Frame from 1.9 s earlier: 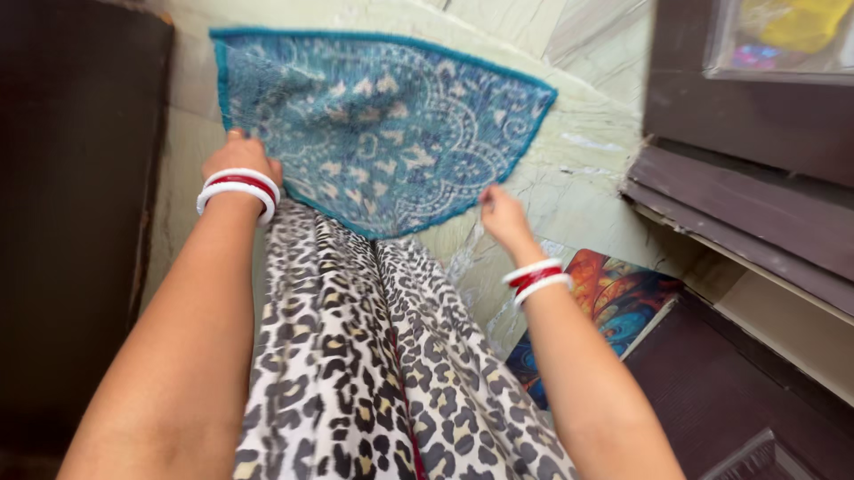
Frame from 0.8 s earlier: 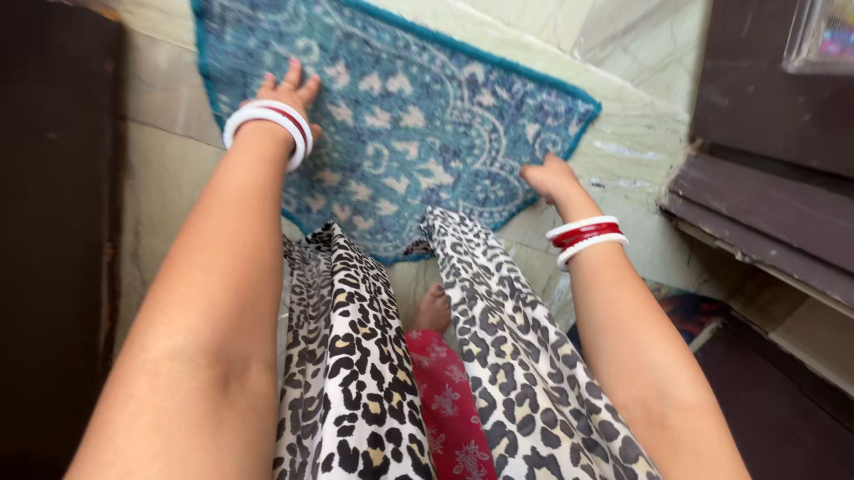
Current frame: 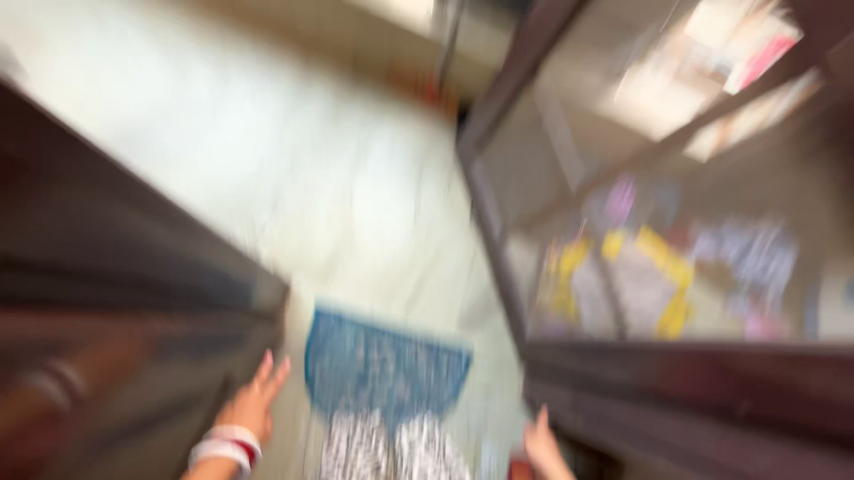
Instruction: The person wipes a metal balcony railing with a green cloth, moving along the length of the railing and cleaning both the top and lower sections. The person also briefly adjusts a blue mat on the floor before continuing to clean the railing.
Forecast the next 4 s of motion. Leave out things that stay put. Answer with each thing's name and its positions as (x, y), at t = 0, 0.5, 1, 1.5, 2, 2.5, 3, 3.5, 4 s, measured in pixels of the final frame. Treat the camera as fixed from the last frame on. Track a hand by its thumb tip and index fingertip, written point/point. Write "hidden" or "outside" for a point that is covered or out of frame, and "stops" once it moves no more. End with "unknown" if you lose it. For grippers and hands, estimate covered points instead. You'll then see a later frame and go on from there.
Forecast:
brown wooden screen door: (654, 220) (654, 220) (654, 220) outside hidden hidden hidden hidden hidden
left hand: (258, 415)/(288, 361) outside unknown
right hand: (520, 413)/(543, 390) (600, 344)/(582, 273) unknown

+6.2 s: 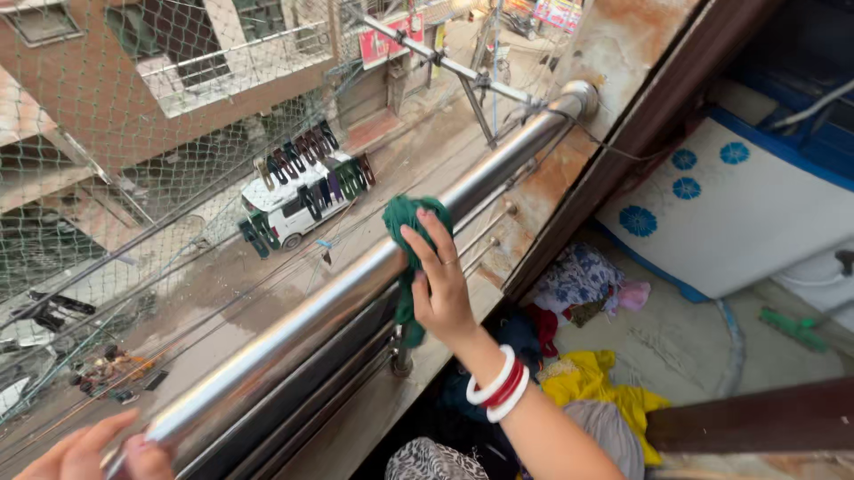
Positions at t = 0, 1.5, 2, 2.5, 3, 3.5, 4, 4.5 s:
green cloth: (412, 240) (419, 317) hidden hidden hidden hidden hidden (386, 375)
left hand: (155, 437)/(138, 410) (450, 289)/(457, 268) (435, 305)/(437, 286) (434, 323)/(433, 307) (434, 345)/(435, 325) (412, 384)/(417, 367) (453, 356)/(452, 343) (475, 332)/(480, 322)
right hand: (422, 259)/(405, 219) (435, 277)/(433, 256) (447, 226)/(443, 214) (399, 287)/(394, 277) (386, 329)/(385, 323) (373, 310)/(372, 306) (387, 344)/(382, 343) (423, 353)/(425, 344)

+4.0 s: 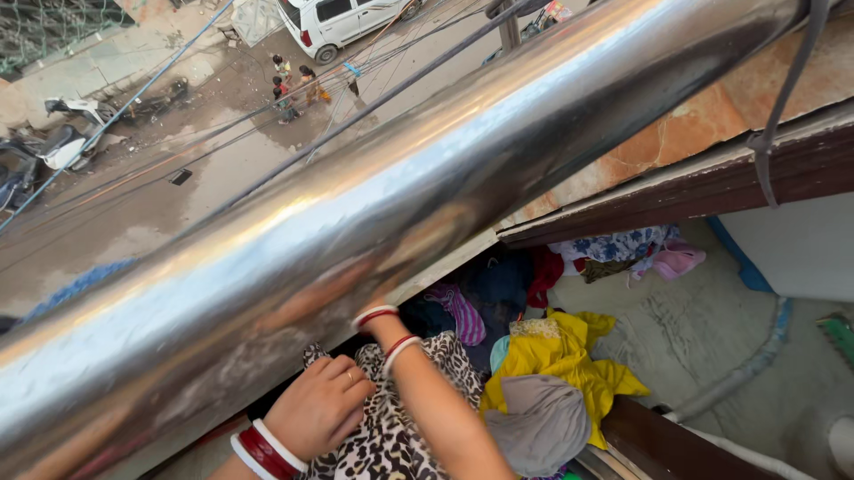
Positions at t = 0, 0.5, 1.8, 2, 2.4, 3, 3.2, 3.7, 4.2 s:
green cloth: hidden (370, 300) (470, 261) (412, 292) (505, 456) outside outside outside outside
left hand: (363, 413)/(370, 393) (421, 367)/(433, 353) (439, 364)/(456, 348) (455, 389)/(473, 372) (409, 461)/(424, 461) outside outside outside outside
right hand: (341, 289)/(339, 283) (387, 306)/(396, 291) (446, 267)/(442, 255) (413, 299)/(414, 283) (505, 460)/(537, 413) outside outside outside outside

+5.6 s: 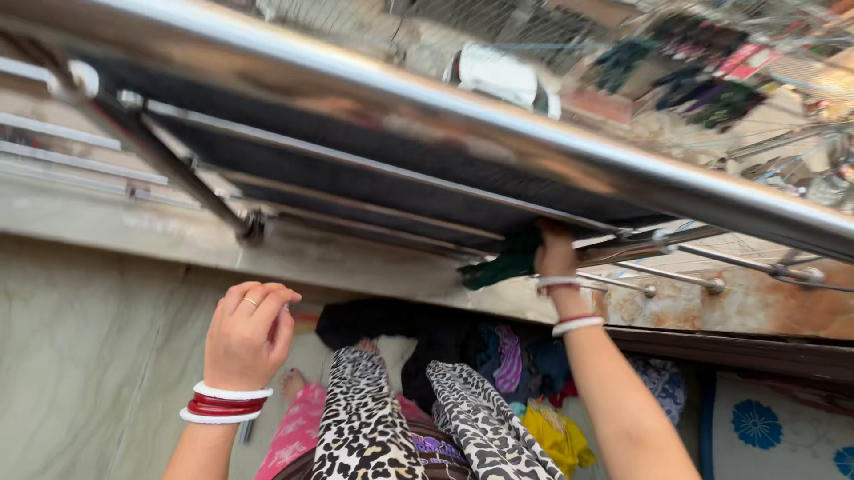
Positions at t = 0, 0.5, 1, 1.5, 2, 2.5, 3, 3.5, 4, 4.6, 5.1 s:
green cloth: (504, 263) (518, 229) (414, 187) (219, 223) (331, 249) (371, 242) (248, 213) (439, 247) (460, 271) (476, 269) (260, 228)
left hand: (282, 310)/(291, 297) (204, 371)/(208, 355) (236, 416)/(236, 404) (226, 427)/(226, 415) (228, 415)/(228, 402) (233, 417)/(233, 407) (235, 432)/(234, 420) (247, 425)/(250, 413) (279, 416)/(282, 404) (275, 421)/(276, 409) (240, 469)/(240, 459)
right hand: (541, 247)/(539, 220) (539, 227)/(542, 196) (419, 187)/(437, 163) (213, 178)/(189, 160) (363, 243)/(336, 235) (387, 241)/(365, 218) (247, 188)/(222, 173) (463, 240)/(455, 229) (484, 287)/(484, 261) (487, 273)/(493, 246) (271, 225)/(264, 208)

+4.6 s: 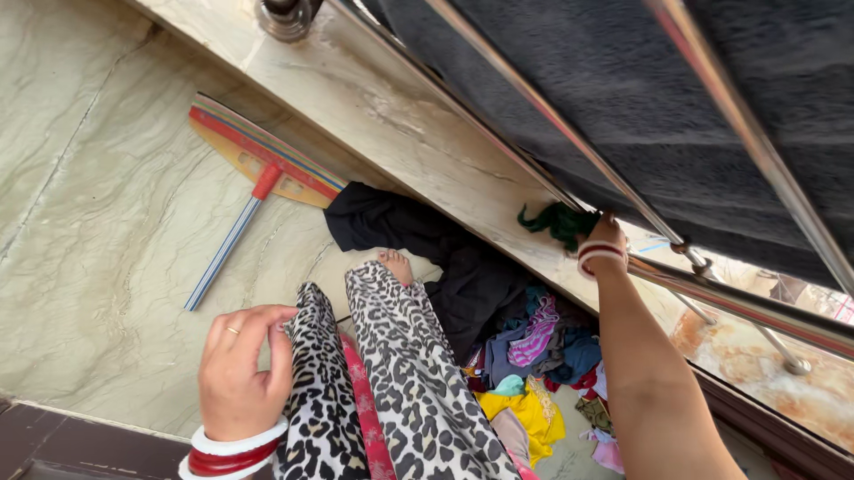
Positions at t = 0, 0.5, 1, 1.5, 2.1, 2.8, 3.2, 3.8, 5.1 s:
green cloth: (563, 223) outside (480, 186) outside outside outside outside outside outside
left hand: (277, 328)/(287, 312) (191, 361)/(196, 347) (167, 390)/(174, 372) outside unknown
right hand: (575, 236)/(603, 208) (356, 3)/outside (498, 177)/(504, 162) outside outside outside outside outside outside

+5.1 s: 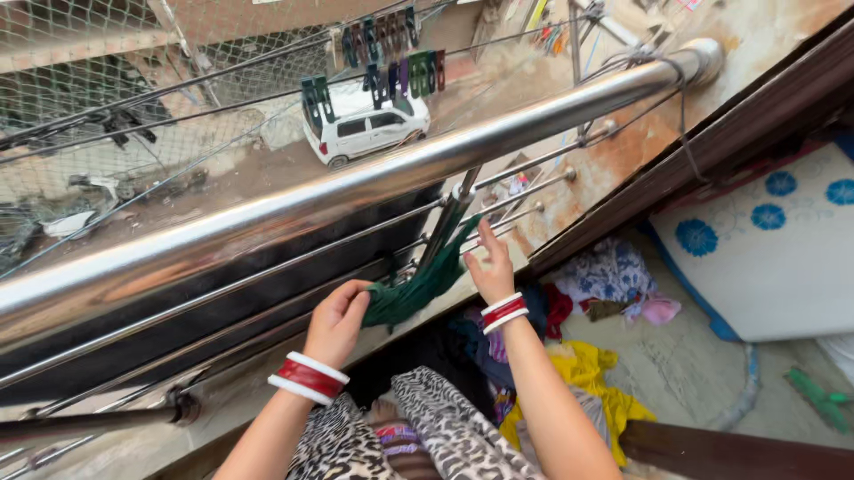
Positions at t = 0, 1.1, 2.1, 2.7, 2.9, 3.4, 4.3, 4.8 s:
green cloth: (424, 284) (384, 305) (462, 222) (445, 258) (443, 235) (432, 203) (429, 232) (417, 251)
left hand: (367, 288)/(375, 285) (240, 245)/(247, 234) (267, 305)/(260, 291) (410, 299)/(410, 271) (393, 238)/(395, 231) (418, 222)/(418, 191) (435, 267)/(426, 235) (432, 278)/(425, 251)
right hand: (466, 247)/(483, 214) (507, 315)/(500, 322) (465, 215)/(470, 183) (479, 256)/(478, 211) (496, 231)/(507, 196) (417, 216)/(447, 198) (418, 237)/(434, 227) (412, 262)/(433, 256)

